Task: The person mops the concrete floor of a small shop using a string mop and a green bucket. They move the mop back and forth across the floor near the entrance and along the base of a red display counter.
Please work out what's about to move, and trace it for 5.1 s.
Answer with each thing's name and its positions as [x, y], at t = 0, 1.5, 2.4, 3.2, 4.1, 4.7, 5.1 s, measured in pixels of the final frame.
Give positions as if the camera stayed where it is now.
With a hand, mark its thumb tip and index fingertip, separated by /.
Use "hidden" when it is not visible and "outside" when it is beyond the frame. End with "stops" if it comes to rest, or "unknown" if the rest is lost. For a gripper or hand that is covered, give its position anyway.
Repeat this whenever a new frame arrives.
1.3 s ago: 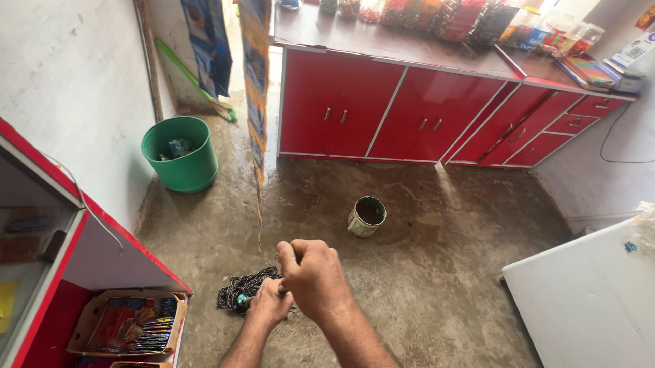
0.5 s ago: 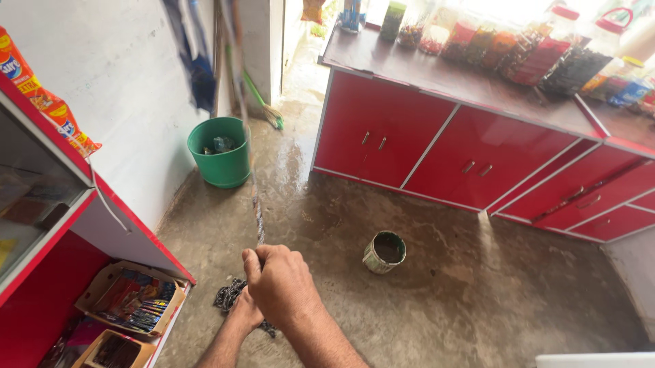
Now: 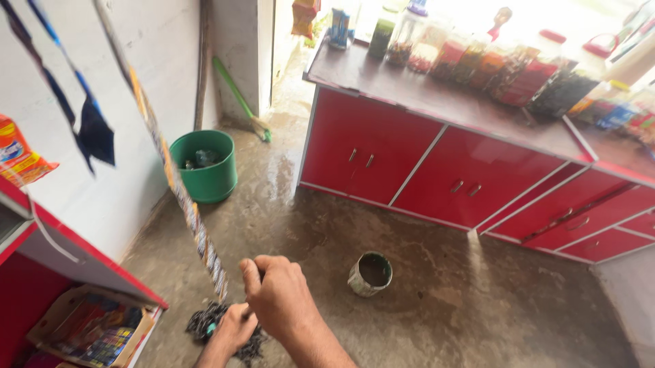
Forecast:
string mop with dark handle: [212, 326] outside outside outside outside outside outside
left hand: [260, 308]/[258, 311] outside outside outside outside outside outside
right hand: [245, 259]/[254, 287] [164, 344]/[185, 362] outside outside outside unknown

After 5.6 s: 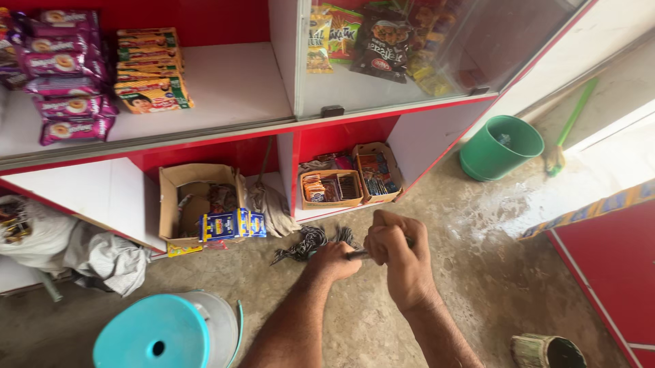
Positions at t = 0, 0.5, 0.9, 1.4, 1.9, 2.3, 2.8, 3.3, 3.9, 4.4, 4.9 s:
string mop with dark handle: [310, 245] [262, 263] [392, 278] outside outside outside outside outside outside outside outside
left hand: [357, 259]/[352, 261] [297, 265]/[293, 269] [415, 275]/[400, 279] outside outside outside outside outside outside/[627, 347] outside outside
right hand: [379, 232]/[385, 253] [333, 238]/[338, 262] [461, 253]/[467, 280] outside outside outside outside outside outside outside outside

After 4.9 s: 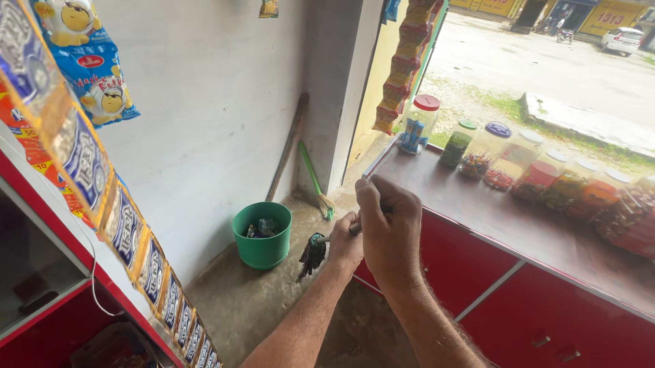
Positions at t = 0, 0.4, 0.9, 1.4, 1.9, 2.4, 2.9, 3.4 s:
string mop with dark handle: [317, 247] [311, 181] [311, 120] [302, 132] [294, 125] [297, 105] [299, 89] [304, 106]
left hand: [372, 221]/[372, 224] [351, 185]/[351, 187] [340, 137]/[339, 138] [332, 151]/[330, 146] [317, 128]/[312, 129] [312, 115]/[306, 116] [311, 112]/[306, 113] [331, 121]/[329, 126]
right hand: [363, 187]/[370, 213] [337, 138]/[342, 159] [327, 94]/[332, 110] [318, 122]/[318, 120] [309, 113]/[307, 109] [304, 102]/[303, 94] [304, 108]/[309, 98] [322, 104]/[323, 98]

